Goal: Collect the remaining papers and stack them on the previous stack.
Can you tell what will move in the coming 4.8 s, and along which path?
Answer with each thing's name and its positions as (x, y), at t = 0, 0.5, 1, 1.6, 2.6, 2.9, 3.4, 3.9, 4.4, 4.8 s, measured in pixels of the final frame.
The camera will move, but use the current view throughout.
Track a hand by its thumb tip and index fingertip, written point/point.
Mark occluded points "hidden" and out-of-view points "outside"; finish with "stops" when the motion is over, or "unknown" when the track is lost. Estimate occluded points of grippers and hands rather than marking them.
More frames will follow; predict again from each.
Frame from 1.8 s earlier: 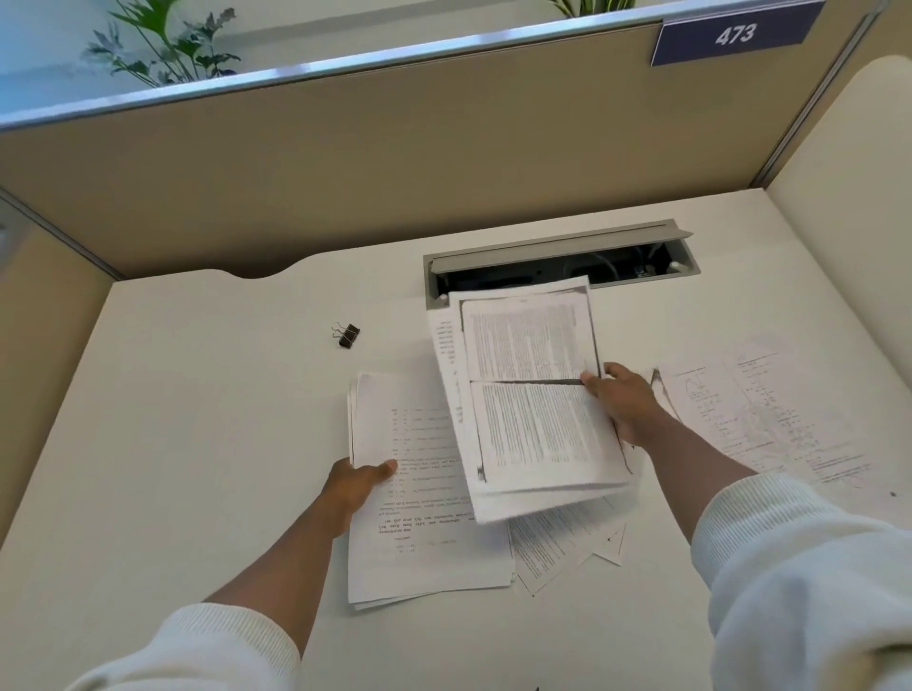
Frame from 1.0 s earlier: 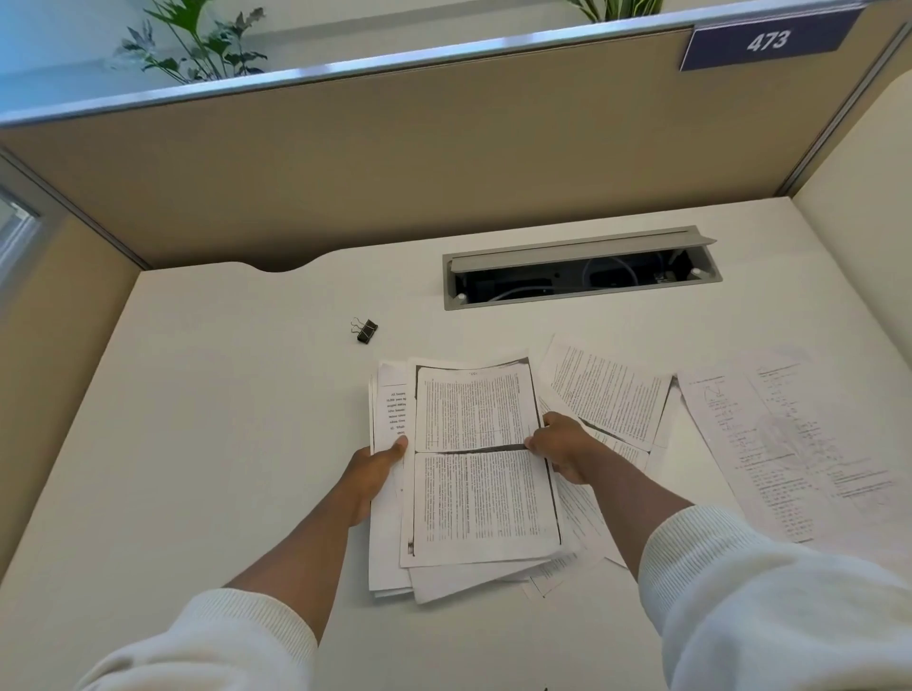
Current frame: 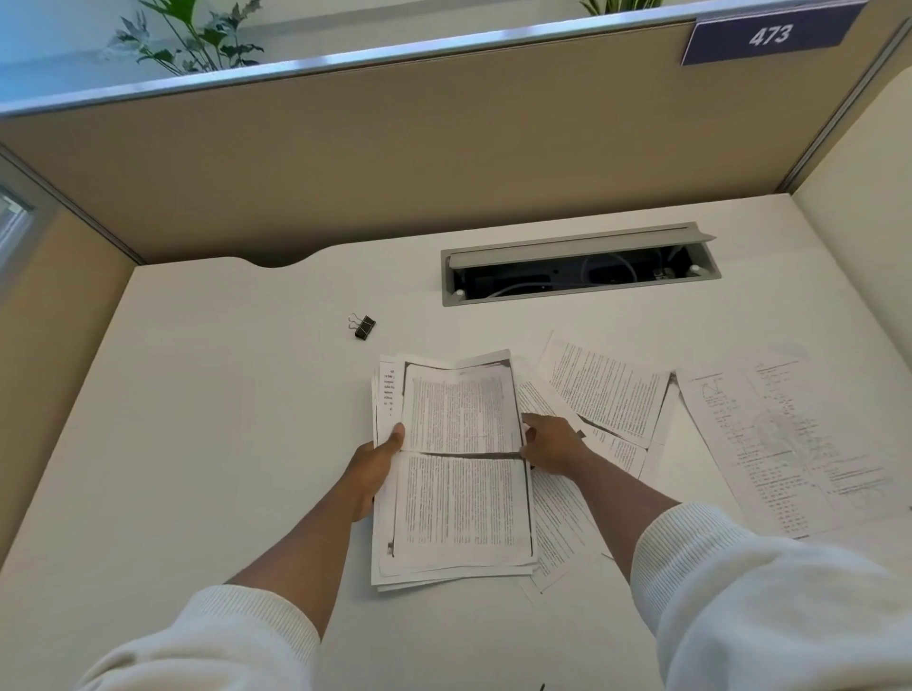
stack of printed papers: (449, 477) (451, 474) (448, 473) (445, 471) (435, 475) (430, 474) (424, 472) (434, 478) (445, 472) (442, 471)
bunch of photocopied book pages: (459, 463) (455, 466) (451, 465) (448, 463) (437, 466) (431, 465) (426, 465) hidden hidden hidden
bunch of photocopied pages with diagrams: (591, 442) (579, 463) (575, 458) (584, 454) (564, 446) (559, 436) (604, 354) (489, 432) (455, 447) (448, 453)
white printed sheet: hidden hidden hidden hidden hidden hidden (571, 408) (571, 408) (571, 408) (554, 423)
left hand: (404, 428)/(414, 445) (408, 440)/(410, 445) (404, 438)/(405, 443) (405, 435)/(400, 443) (393, 438)/(389, 444) (385, 439)/(385, 442) (380, 440)/(379, 443) (397, 435)/(395, 440) (414, 429)/(412, 432) (408, 445)/(401, 436)
right hand: (529, 448)/(519, 439) (544, 453)/(580, 411) (590, 430)/(592, 437) (611, 438)/(656, 446) (593, 429)/(622, 416) (598, 425)/(606, 417) (656, 370)/(656, 369) (531, 415)/(533, 409) (503, 435)/(495, 416) (554, 422)/(589, 414)

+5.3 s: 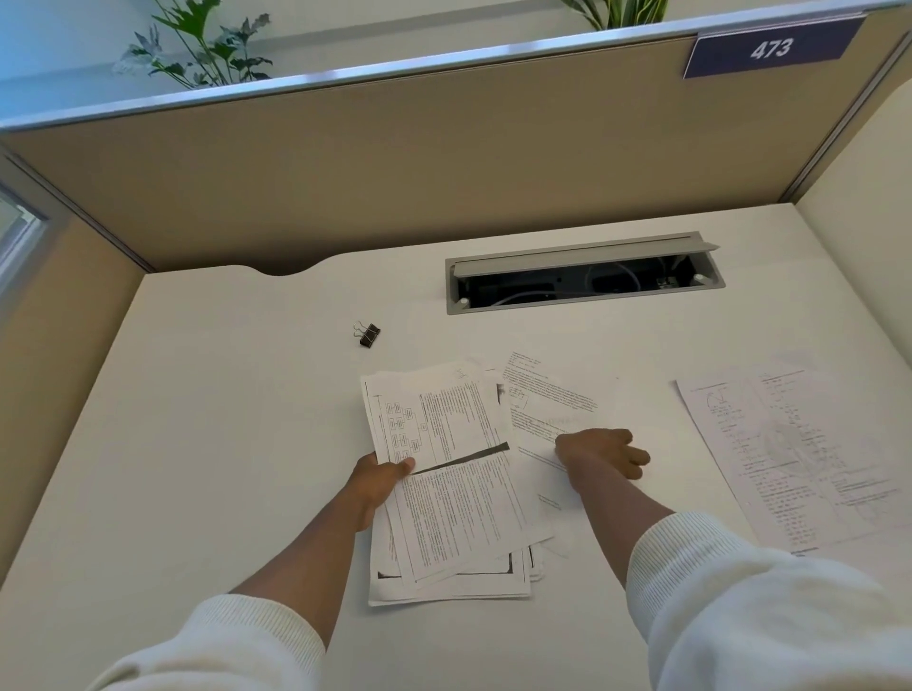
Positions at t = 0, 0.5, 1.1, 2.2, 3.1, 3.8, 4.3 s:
stack of printed papers: (447, 484) (441, 486) (437, 483) (468, 475) stops
white printed sheet: (559, 435) (564, 393) (578, 370) (488, 455) (492, 464) stops
two-column math worksheet: (792, 454) (792, 454) (792, 454) (792, 454) (683, 445) (645, 451) (618, 451)
left hand: (414, 462)/(405, 453) (407, 465)/(399, 454) (403, 461)/(395, 450) (430, 449)/(426, 441) (432, 455)/(428, 444) stops
right hand: (568, 453)/(619, 450) (616, 402)/(620, 395) (634, 386)/(630, 383) (568, 424)/(581, 411) (596, 438)/(614, 429) (646, 450)/(707, 418) (655, 435)/(691, 421)

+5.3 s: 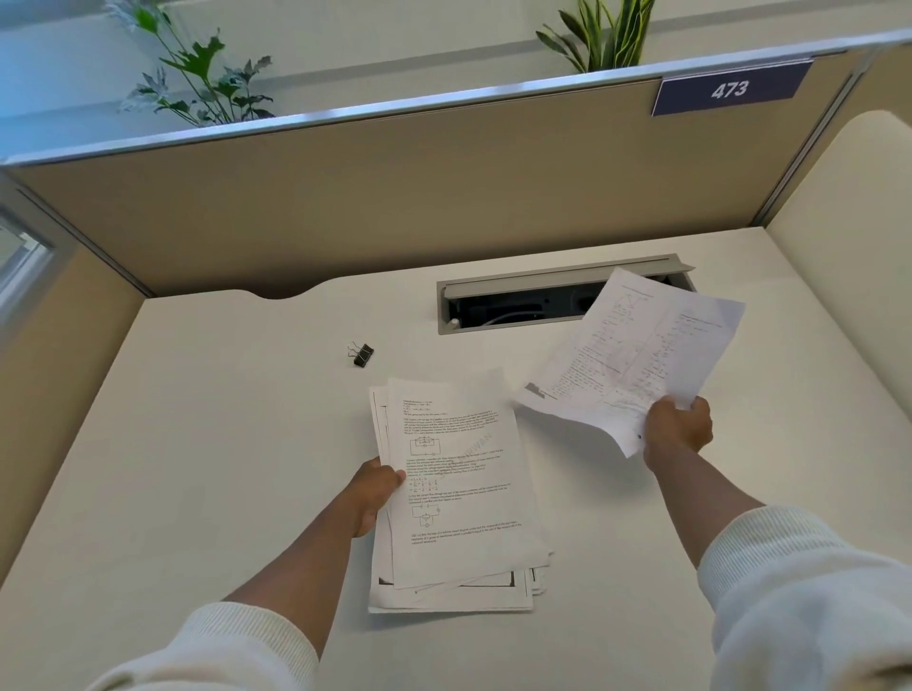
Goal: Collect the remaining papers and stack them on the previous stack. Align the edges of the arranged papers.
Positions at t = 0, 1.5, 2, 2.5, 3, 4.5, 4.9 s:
stack of printed papers: (453, 493) (457, 434) (447, 371) (441, 377) (440, 386) (441, 416) (453, 387)
two-column math worksheet: (637, 359) (464, 420) hidden hidden hidden hidden hidden
left hand: (400, 479)/(405, 464) (419, 429)/(419, 411) (417, 367)/(400, 340) (361, 300)/(385, 324) (339, 302)/(373, 319) (368, 304)/(357, 319) (416, 363)/(412, 350)
right hand: (671, 404)/(677, 395) (488, 431)/(496, 411) (482, 364)/(496, 344) (471, 368)/(482, 354) (469, 388)/(476, 378) (464, 314)/(466, 326) (507, 290)/(511, 312)

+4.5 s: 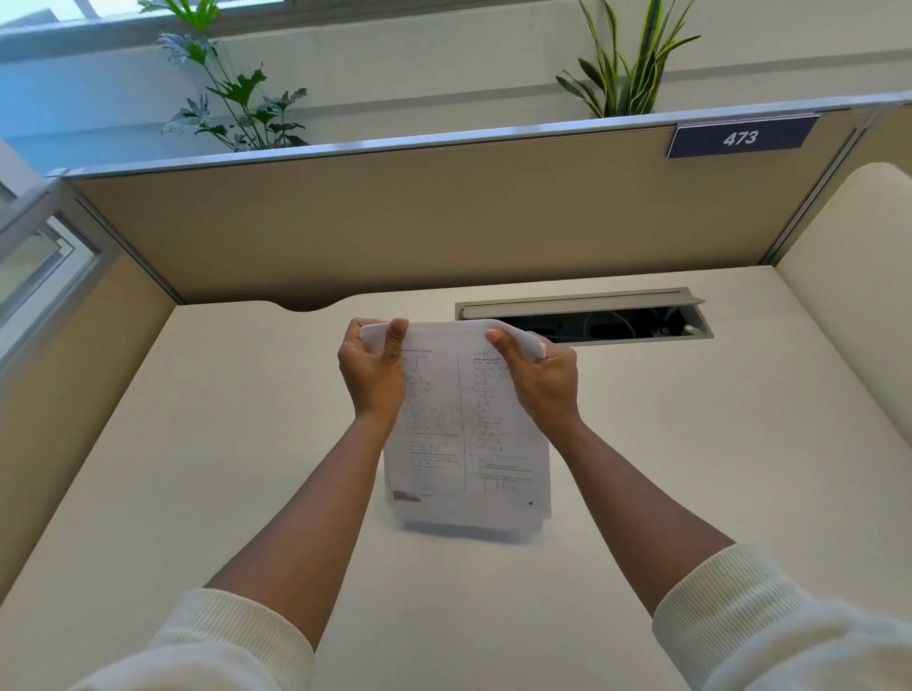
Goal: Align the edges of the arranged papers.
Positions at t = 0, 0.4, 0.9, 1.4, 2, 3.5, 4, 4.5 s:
stack of printed papers: (465, 425) (476, 398) (473, 374) (472, 398) (481, 403) (472, 418) (467, 398) (469, 406)
left hand: (402, 316)/(389, 329) (441, 374)/(437, 362) (434, 369)/(430, 355) (425, 363)/(419, 350) (438, 376)/(434, 357) (435, 382)/(428, 371) (440, 394)/(427, 373) (442, 401)/(430, 379)
right hand: (491, 329)/(493, 340) (532, 309)/(534, 330) (502, 380)/(511, 368) (511, 379)/(519, 361) (523, 364)/(533, 345) (504, 393)/(510, 376) (498, 398)/(506, 386) (501, 414)/(505, 398)

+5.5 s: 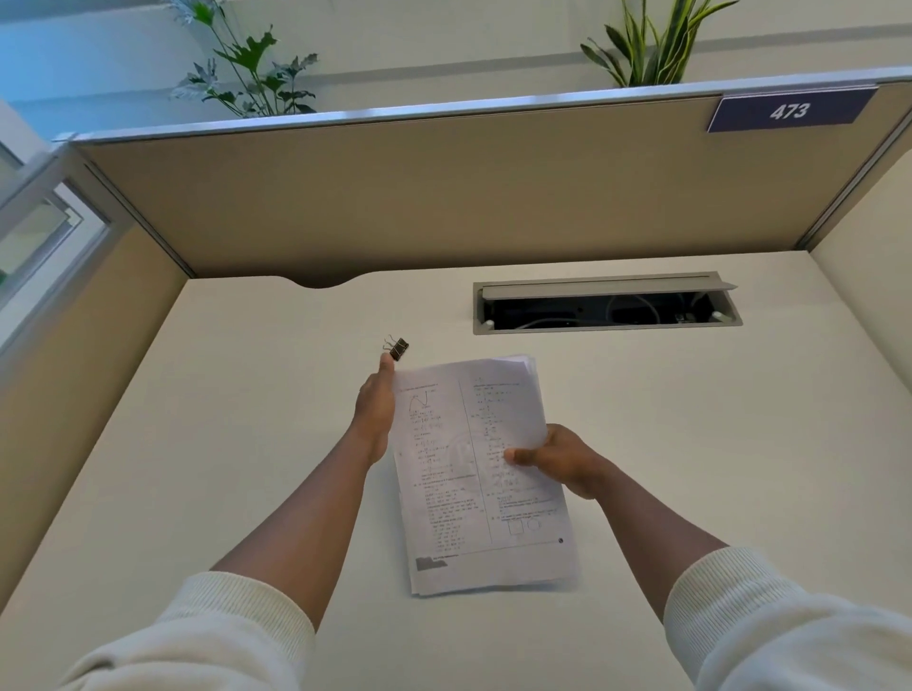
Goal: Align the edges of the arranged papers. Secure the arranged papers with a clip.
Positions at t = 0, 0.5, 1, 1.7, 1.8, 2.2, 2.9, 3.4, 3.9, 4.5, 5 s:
stack of printed papers: (480, 474) (479, 469) (488, 427) (476, 472) (476, 478) (476, 478) (472, 484) stops
left hand: (389, 356)/(411, 377) (404, 359)/(425, 384) (445, 417)/(446, 417) (418, 411)/(426, 418) (406, 397)/(422, 405) (406, 388)/(413, 383) (400, 392)/(406, 396) (407, 377)/(421, 397) (413, 395)/(412, 394) stops
right hand: (505, 456)/(503, 445) (505, 455)/(505, 443) (512, 425)/(518, 411) (501, 459)/(504, 447) (499, 465)/(503, 452) (500, 466)/(503, 453) (491, 467)/(494, 451) (496, 468)/(499, 453) (501, 469)/(506, 454) (527, 401)/(543, 393) (437, 355)/(432, 341)

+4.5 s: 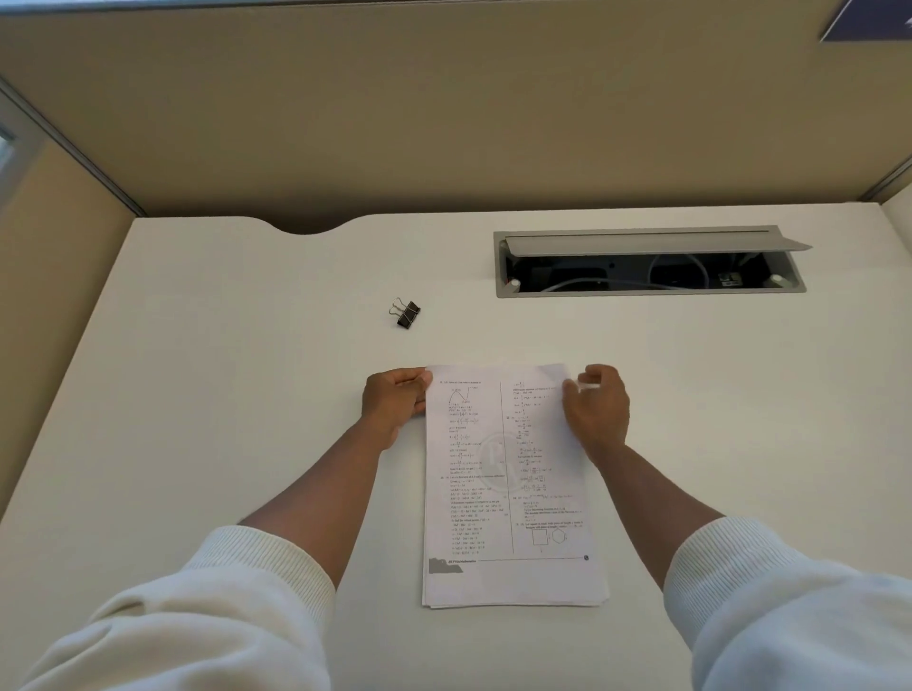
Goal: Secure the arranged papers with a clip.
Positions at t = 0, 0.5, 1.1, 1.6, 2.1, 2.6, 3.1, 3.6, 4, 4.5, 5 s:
stack of printed papers: (509, 483) (510, 482) (505, 482) (504, 482) (507, 483) (506, 485) (506, 484) (500, 482) (498, 484) (499, 483) (480, 481)
black binder clip: (408, 315) (408, 315) (410, 332) (446, 347) (454, 352) (447, 361) (447, 360) (444, 370) (441, 373) (442, 370) (422, 368)
left hand: (430, 376)/(428, 374) (431, 374)/(428, 374) (425, 376)/(423, 376) (426, 379)/(423, 378) (426, 379)/(422, 378) (426, 379)/(422, 377) (426, 378)/(422, 375) (427, 372)/(424, 372) (427, 375)/(424, 373) (425, 372)/(423, 371) (403, 374)/(405, 377)
right hand: (568, 383)/(584, 372) (460, 326)/(453, 307) (420, 323)/(397, 303) (450, 338)/(457, 337) (462, 349)/(468, 351) (453, 363)/(453, 340) (453, 359)/(452, 335) (447, 368)/(446, 345) (442, 370)/(441, 347) (429, 361)/(436, 341) (486, 351)/(508, 350)

